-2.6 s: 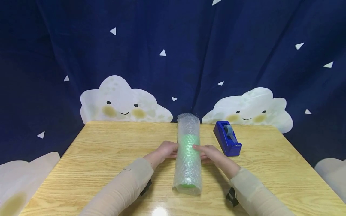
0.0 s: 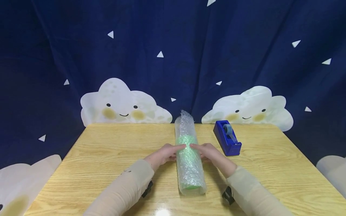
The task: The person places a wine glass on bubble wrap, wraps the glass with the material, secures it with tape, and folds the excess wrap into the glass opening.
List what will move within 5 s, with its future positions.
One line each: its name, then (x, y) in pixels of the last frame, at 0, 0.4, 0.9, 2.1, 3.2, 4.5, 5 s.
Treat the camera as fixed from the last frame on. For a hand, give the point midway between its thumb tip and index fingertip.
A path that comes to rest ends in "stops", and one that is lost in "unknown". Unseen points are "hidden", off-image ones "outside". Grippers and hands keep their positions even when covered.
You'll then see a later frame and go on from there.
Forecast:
piece of clear tape: hidden hidden hidden (234, 133) (236, 138) (235, 141) (235, 141)

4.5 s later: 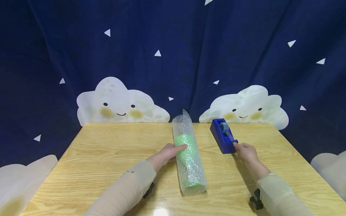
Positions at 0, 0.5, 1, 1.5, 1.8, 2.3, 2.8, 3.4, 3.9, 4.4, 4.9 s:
piece of clear tape: (232, 140) (232, 139) (232, 140) (232, 141) (232, 140) (233, 141) (233, 142) (235, 143) (234, 143) (234, 143) (236, 145)

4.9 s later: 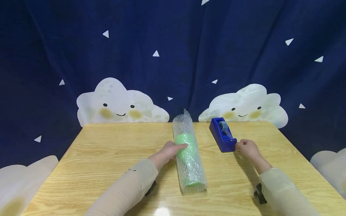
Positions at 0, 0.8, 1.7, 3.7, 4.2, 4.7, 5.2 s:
piece of clear tape: (236, 144) (225, 142) (208, 143) (177, 136) (179, 139) (179, 141) (177, 143)
right hand: (241, 146) (226, 140) (210, 141) (184, 147) (184, 149) unknown

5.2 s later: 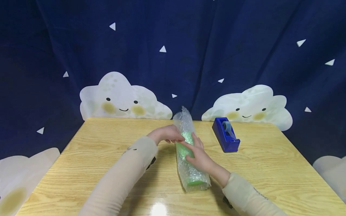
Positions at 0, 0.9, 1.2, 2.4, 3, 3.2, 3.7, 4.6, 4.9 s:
piece of clear tape: (181, 141) (179, 144) (184, 139) (185, 137) stops
left hand: (182, 140) (183, 145) (187, 143) (187, 140) (188, 141) (189, 140) stops

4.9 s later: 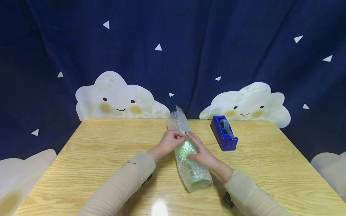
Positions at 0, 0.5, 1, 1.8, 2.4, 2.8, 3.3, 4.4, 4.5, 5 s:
piece of clear tape: (185, 136) (185, 135) (183, 135) (180, 136) (179, 138) (177, 138) (179, 138) hidden hidden hidden
left hand: (188, 139) (188, 139) (184, 140) (176, 135) (176, 139) (172, 144) (178, 139) stops

